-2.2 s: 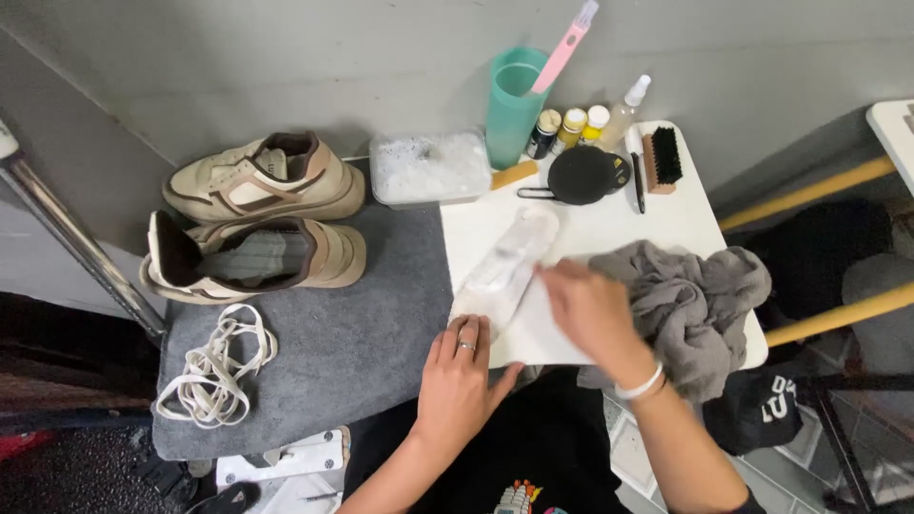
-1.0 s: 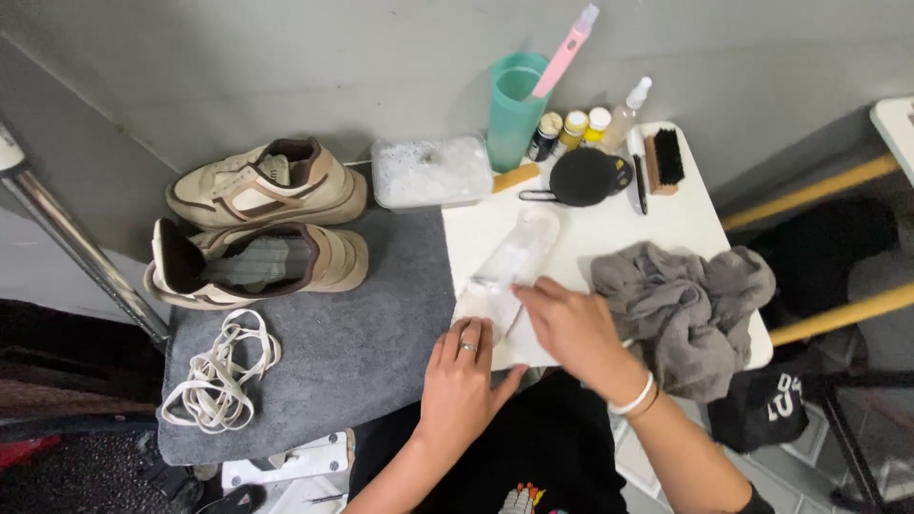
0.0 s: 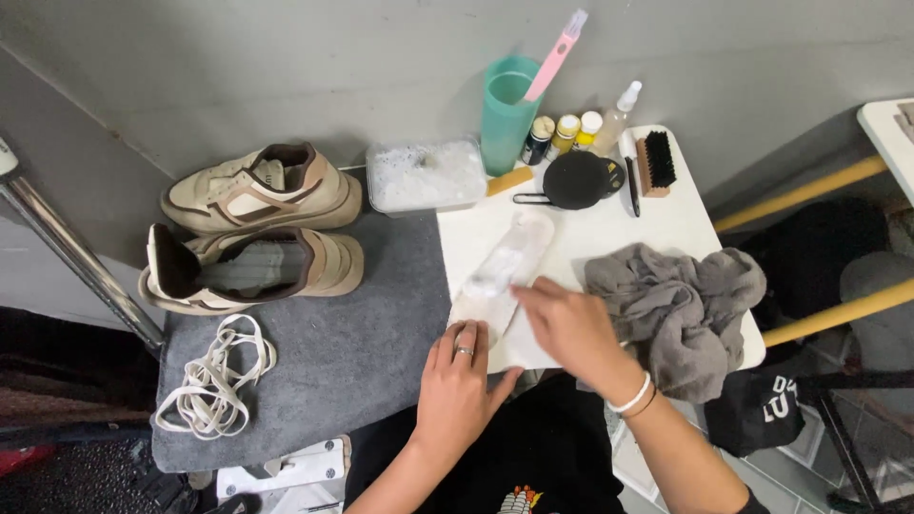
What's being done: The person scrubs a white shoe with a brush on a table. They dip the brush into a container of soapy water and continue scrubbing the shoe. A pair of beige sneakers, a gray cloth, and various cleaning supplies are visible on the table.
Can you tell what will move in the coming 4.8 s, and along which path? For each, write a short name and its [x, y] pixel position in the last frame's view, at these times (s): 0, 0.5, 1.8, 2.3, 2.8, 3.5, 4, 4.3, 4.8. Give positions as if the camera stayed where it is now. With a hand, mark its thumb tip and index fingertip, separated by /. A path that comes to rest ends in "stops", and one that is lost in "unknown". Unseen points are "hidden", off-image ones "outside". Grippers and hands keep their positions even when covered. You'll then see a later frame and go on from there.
small white toothbrush: [506, 288] [514, 283] [503, 287] [511, 283] [521, 274] [529, 264] [526, 276] [527, 263] [524, 270]
right hand: [529, 302]/[506, 290] [538, 300]/[515, 288] [530, 306]/[510, 290] [536, 301]/[512, 290] [544, 288]/[524, 285] [550, 283]/[530, 269] [545, 292]/[526, 275] [547, 279]/[533, 272] [544, 280]/[527, 276]

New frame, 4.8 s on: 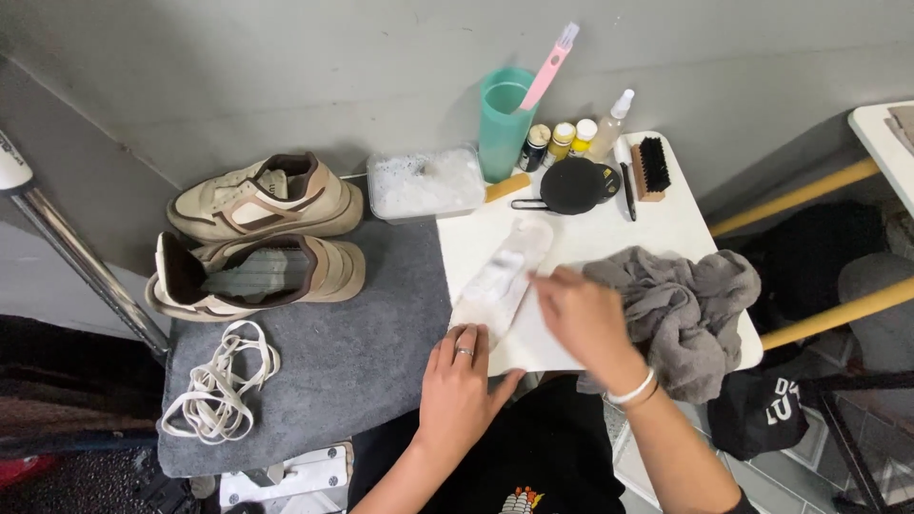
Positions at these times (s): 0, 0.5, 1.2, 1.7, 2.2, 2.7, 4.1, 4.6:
small white toothbrush: [523, 274] [519, 277] [517, 279] [524, 276] [522, 273] [529, 271] [501, 295] [505, 290]
right hand: [542, 284]/[526, 280] [536, 292]/[518, 275] [532, 297]/[524, 283] [531, 287]/[539, 300] [532, 280]/[535, 296] [539, 280]/[537, 288] [513, 301]/[526, 309] [518, 299]/[527, 307]

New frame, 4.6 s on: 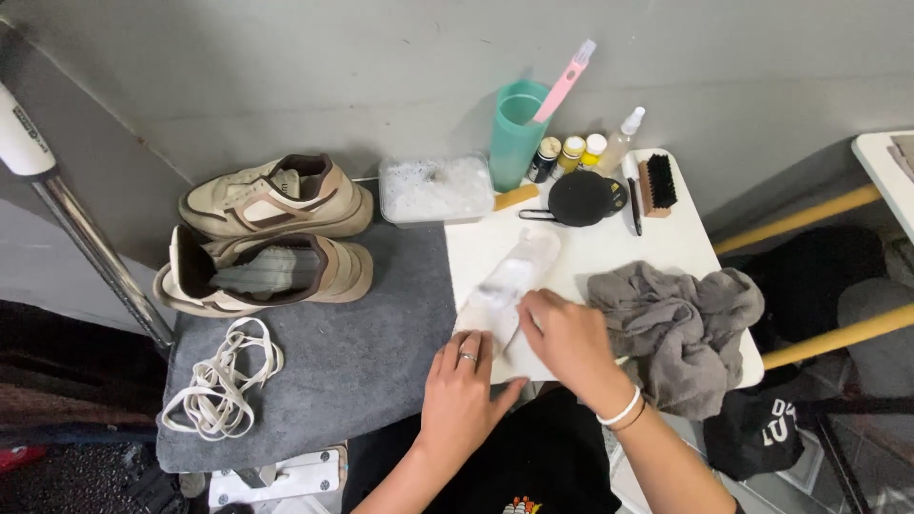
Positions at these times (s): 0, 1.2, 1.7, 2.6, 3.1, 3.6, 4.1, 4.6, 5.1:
small white toothbrush: [511, 298] [537, 277] [531, 280] [514, 300] [514, 301] [516, 298] [523, 295] [523, 293] [529, 289]
right hand: [523, 307]/[533, 316] [553, 289]/[550, 291] [541, 288]/[539, 295] [528, 310]/[531, 317] [525, 312]/[526, 319] [528, 309]/[529, 313] [532, 308]/[534, 314] [533, 303]/[534, 314] [538, 300]/[538, 308]

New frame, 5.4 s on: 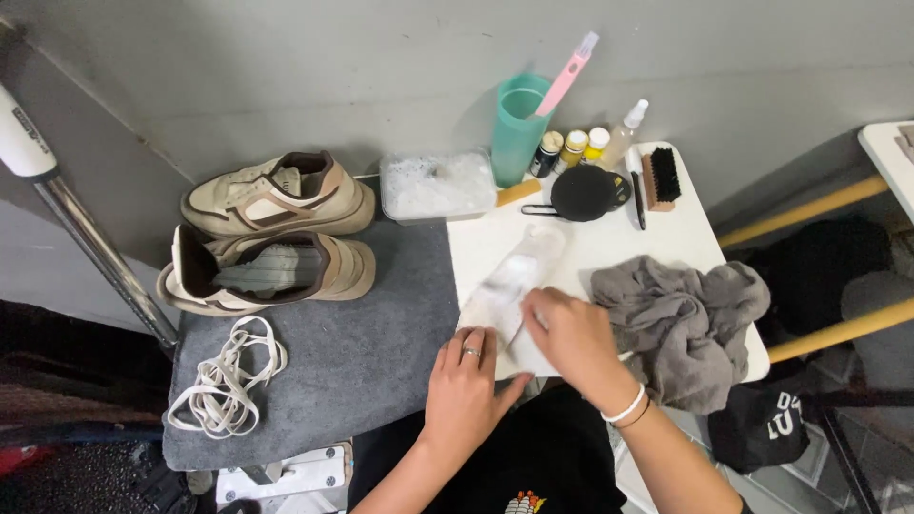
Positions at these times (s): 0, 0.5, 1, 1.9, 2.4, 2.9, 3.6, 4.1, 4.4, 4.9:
small white toothbrush: [516, 297] [517, 297] [519, 298] [531, 282] [529, 284] [523, 292] [506, 304] [514, 304] [515, 299] [505, 304]
right hand: [527, 309]/[532, 314] [528, 309]/[530, 315] [530, 312]/[533, 315] [539, 293]/[537, 297] [539, 296]/[541, 301] [536, 304]/[537, 307] [520, 312]/[529, 320] [529, 317]/[530, 317] [524, 310]/[532, 315] [520, 313]/[529, 321]

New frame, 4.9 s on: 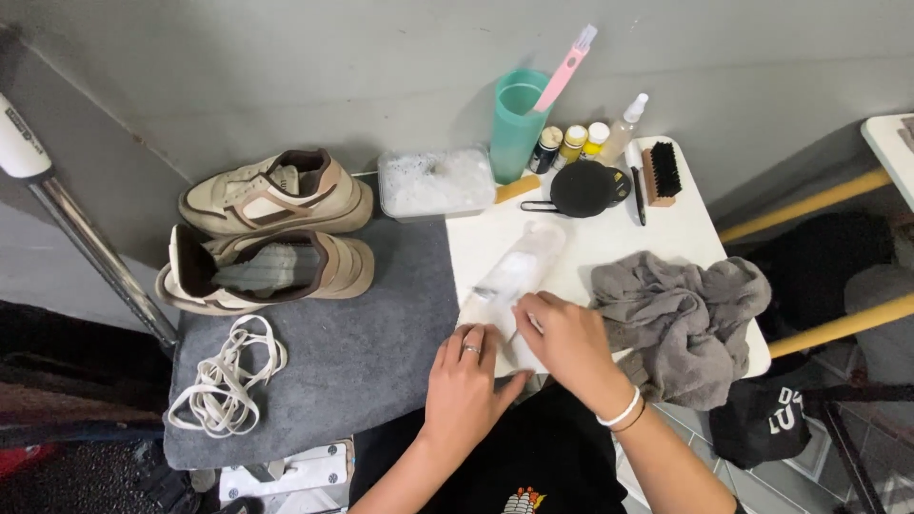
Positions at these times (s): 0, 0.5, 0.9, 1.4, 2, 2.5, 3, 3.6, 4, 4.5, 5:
small white toothbrush: [506, 301] [511, 300] [534, 277] [529, 281] [531, 280] [526, 283] [528, 280] [507, 300] [532, 278] stops
right hand: [520, 310]/[530, 318] [524, 310]/[532, 316] [545, 287]/[546, 294] [536, 292]/[537, 297] [535, 297]/[538, 302] [536, 296]/[539, 301] [537, 291]/[541, 301] [520, 310]/[530, 315] [541, 288]/[543, 294] stops

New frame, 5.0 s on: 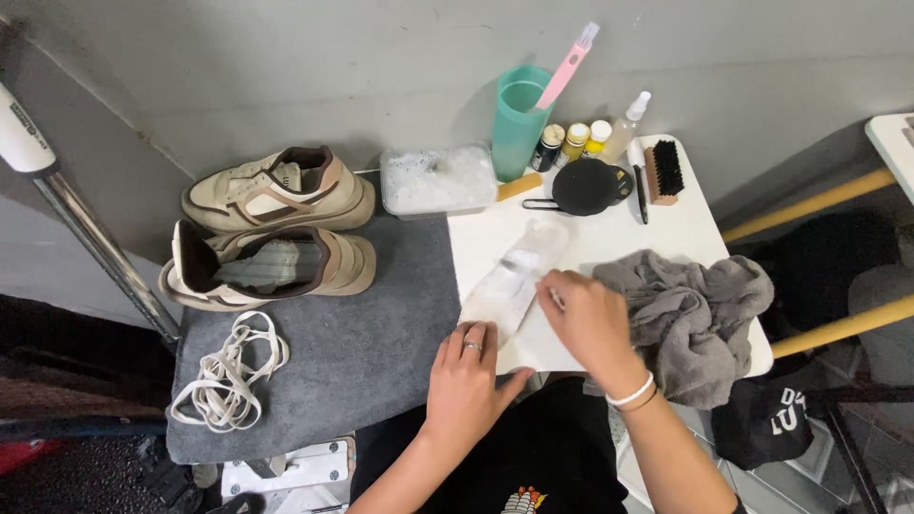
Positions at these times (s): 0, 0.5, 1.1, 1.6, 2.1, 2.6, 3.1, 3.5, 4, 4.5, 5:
small white toothbrush: [531, 277] [532, 276] [511, 297] [514, 297] [517, 291] [517, 291] [512, 295] [528, 279] [518, 284] [530, 275] [563, 252]
right hand: [541, 287]/[545, 293] [541, 286]/[546, 292] [524, 306]/[532, 313] [524, 308]/[530, 314] [528, 302]/[533, 306] [528, 302]/[537, 307] [524, 307]/[529, 313] [540, 289]/[545, 292] [530, 295]/[538, 295] [544, 276]/[561, 313] [577, 266]/[574, 257]

